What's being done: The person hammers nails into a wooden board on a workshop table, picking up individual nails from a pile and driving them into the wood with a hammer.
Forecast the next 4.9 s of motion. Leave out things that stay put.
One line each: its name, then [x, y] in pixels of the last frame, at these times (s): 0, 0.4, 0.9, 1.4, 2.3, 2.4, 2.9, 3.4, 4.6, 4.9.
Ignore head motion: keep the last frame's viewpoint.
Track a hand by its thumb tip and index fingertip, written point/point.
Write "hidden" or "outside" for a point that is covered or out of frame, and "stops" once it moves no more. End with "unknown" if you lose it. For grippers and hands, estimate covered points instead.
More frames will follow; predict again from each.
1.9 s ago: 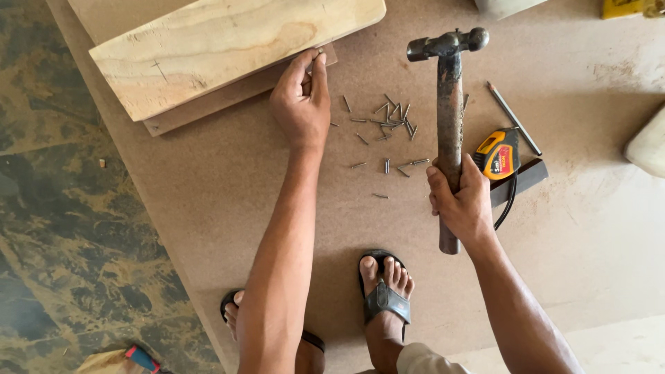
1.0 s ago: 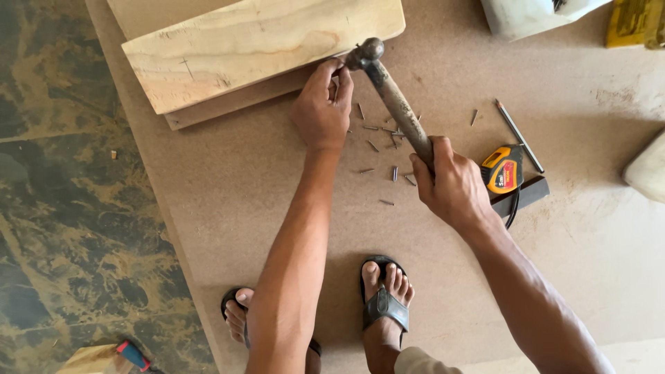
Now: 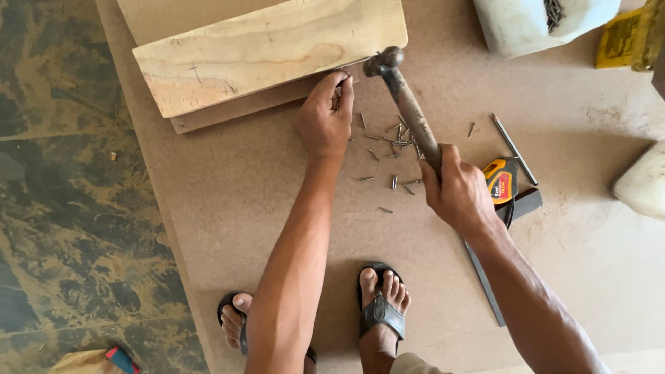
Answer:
ball-peen hammer: [418, 126] [429, 133] [418, 128] [434, 130] [414, 126] [436, 136] [438, 126] [477, 149] [470, 145] [469, 143]
small steel nail: hidden hidden hidden hidden hidden hidden hidden hidden [339, 125] [307, 117]
left hand: [349, 79]/[344, 75] [339, 117]/[329, 84] [328, 129]/[335, 93] [326, 129]/[335, 92] [336, 136]/[334, 96] [338, 138]/[336, 99] [332, 132]/[329, 92] [349, 126]/[362, 99] [351, 132]/[347, 128] [311, 122]/[309, 117]
right hand: [423, 170]/[438, 161] [433, 176]/[448, 165] [419, 175]/[435, 161] [423, 175]/[441, 159] [416, 171]/[434, 157] [425, 179]/[444, 164] [432, 172]/[445, 163] [456, 182]/[456, 186] [449, 167]/[455, 176] [449, 166]/[453, 174]

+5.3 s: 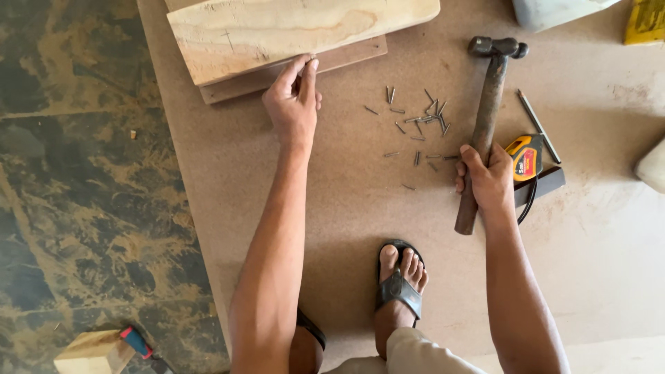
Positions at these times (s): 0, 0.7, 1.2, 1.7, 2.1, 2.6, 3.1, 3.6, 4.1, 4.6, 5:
ball-peen hammer: [484, 125] [444, 134] [405, 127] [374, 111] [371, 110] [373, 107] [420, 119] [442, 139] [398, 115] [444, 122] [480, 117]
left hand: [315, 65]/[314, 55] [315, 68]/[309, 61] [313, 68]/[308, 63] [313, 68]/[307, 61] [312, 69]/[307, 60] [309, 70]/[306, 65] [309, 91]/[293, 58] [313, 106]/[293, 63] [312, 106]/[292, 64] [308, 105]/[290, 63] [386, 114]/[390, 103]
right hand: [465, 147]/[469, 156] [431, 175]/[444, 164] [407, 164]/[420, 144] [387, 155]/[401, 136] [392, 150]/[406, 135] [387, 151]/[402, 132] [402, 151]/[419, 137] [401, 154]/[407, 153] [391, 145]/[409, 133] [421, 160]/[431, 160] [455, 143]/[461, 148]

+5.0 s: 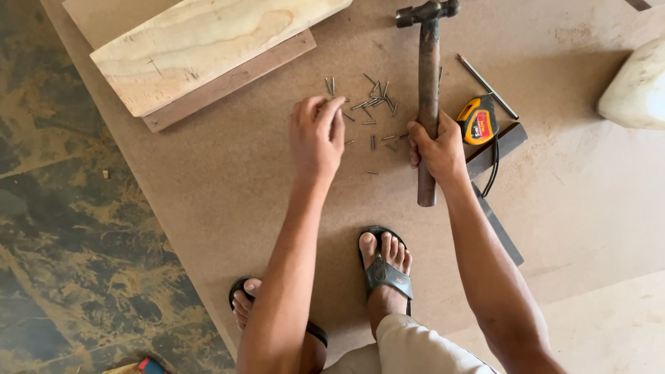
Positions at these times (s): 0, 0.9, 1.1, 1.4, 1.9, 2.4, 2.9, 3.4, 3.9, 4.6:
ball-peen hammer: [428, 93] [430, 98] [429, 97] [429, 99] [429, 101] [430, 103] [423, 92] [425, 89] [420, 87] [291, 117]
small steel nail: hidden hidden hidden hidden hidden hidden [266, 124] [216, 99] [197, 95] [204, 96]
left hand: [336, 109]/[336, 98] [350, 107]/[360, 92] [344, 111]/[353, 95] [355, 138]/[365, 120] [368, 139]/[374, 114] [369, 105]/[363, 102] [269, 130]/[267, 120] [220, 106]/[217, 98] [200, 99]/[194, 92] [205, 100]/[198, 96]
right hand: [409, 123]/[417, 127] [411, 125]/[417, 129] [412, 124]/[417, 129] [412, 124]/[418, 128] [412, 124]/[419, 129] [412, 124]/[419, 129] [407, 119]/[413, 127] [411, 117]/[415, 124] [408, 119]/[409, 126] [312, 154]/[319, 135]

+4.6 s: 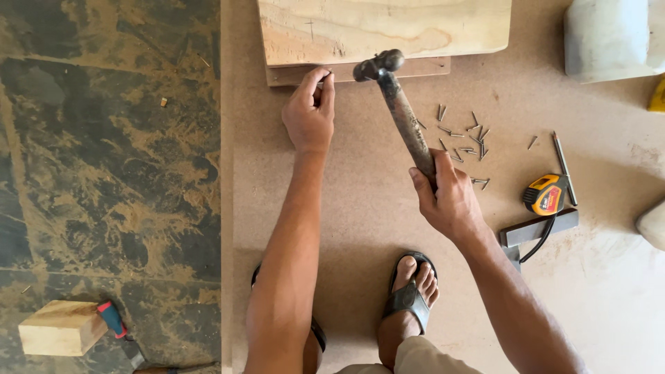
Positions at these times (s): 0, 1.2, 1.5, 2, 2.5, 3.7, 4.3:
ball-peen hammer: [410, 130] [415, 152] [387, 126] [376, 128] [367, 124] [383, 242] [394, 252]
wooden plank and board assembly: [379, 29] [379, 29] [379, 29] [379, 29] [379, 29] [368, 13] outside
small steel nail: [442, 65] [442, 65] [442, 65] [442, 65] [442, 65] [442, 65] [466, 92]
small steel nail: [377, 74] [377, 74] [377, 74] [377, 74] [377, 74] hidden [372, 19]
small steel nail: [328, 73] [328, 73] [323, 67] [319, 71] hidden hidden outside
left hand: [330, 77]/[325, 71] [327, 78]/[322, 72] [322, 76]/[318, 70] [309, 111]/[300, 76] [308, 113]/[299, 77] [379, 57]/outside outside
right hand: [415, 171]/[427, 157] [403, 174]/[420, 159] [394, 164]/[408, 148] [393, 166]/[405, 157] [387, 161]/[399, 148] [380, 268]/[396, 247] [426, 182]/[460, 152]

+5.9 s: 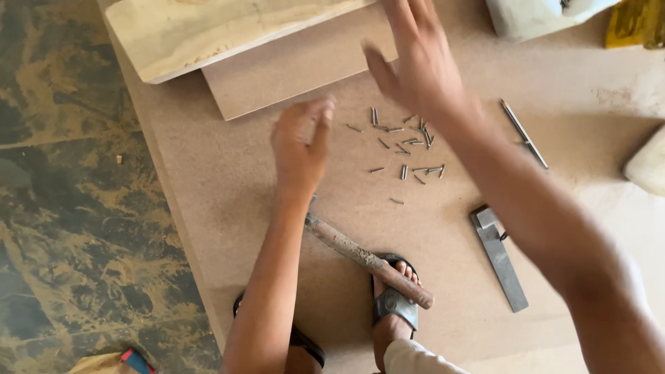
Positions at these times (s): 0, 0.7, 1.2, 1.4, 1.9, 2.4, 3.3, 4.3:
ball-peen hammer: [356, 253] [397, 249] [563, 177] [523, 155] [487, 147] [475, 131] [465, 132] [469, 128]
wooden plank and board assembly: [265, 31] [266, 61] stops
left hand: [323, 106]/[327, 93] [381, 123]/[383, 111] [391, 138]/[396, 132] [395, 138]/[400, 132] [370, 124]/[377, 121] [391, 134]/[402, 123] [394, 155]/[397, 147] [399, 124]/[400, 120]
right hand: [372, 49]/[382, 11] [422, 277]/[427, 253] [539, 212]/[549, 215] [495, 176]/[497, 175] [462, 171]/[460, 174] [451, 145]/[450, 155] stops

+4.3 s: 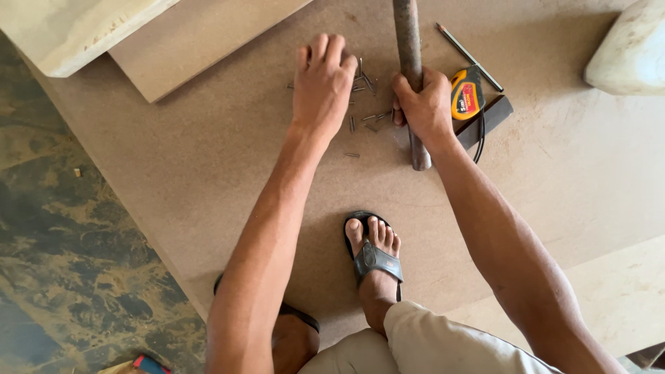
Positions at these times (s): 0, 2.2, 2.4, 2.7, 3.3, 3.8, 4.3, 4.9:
ball-peen hammer: [409, 54] [352, 60] [352, 60] [352, 60] [352, 60] [352, 60] [352, 60] [391, 39]
wooden plank and board assembly: [146, 21] hidden outside outside outside outside outside outside
small steel nail: hidden [136, 120] [116, 113] [24, 63] [24, 39] [12, 50] [118, 118] [109, 67]
left hand: [345, 70]/[344, 65] [147, 129]/[131, 113] [120, 113]/[109, 104] [19, 59]/[11, 53] [16, 22]/[3, 13] [24, 63]/[24, 55] [124, 123]/[112, 112] [108, 69]/[109, 65]

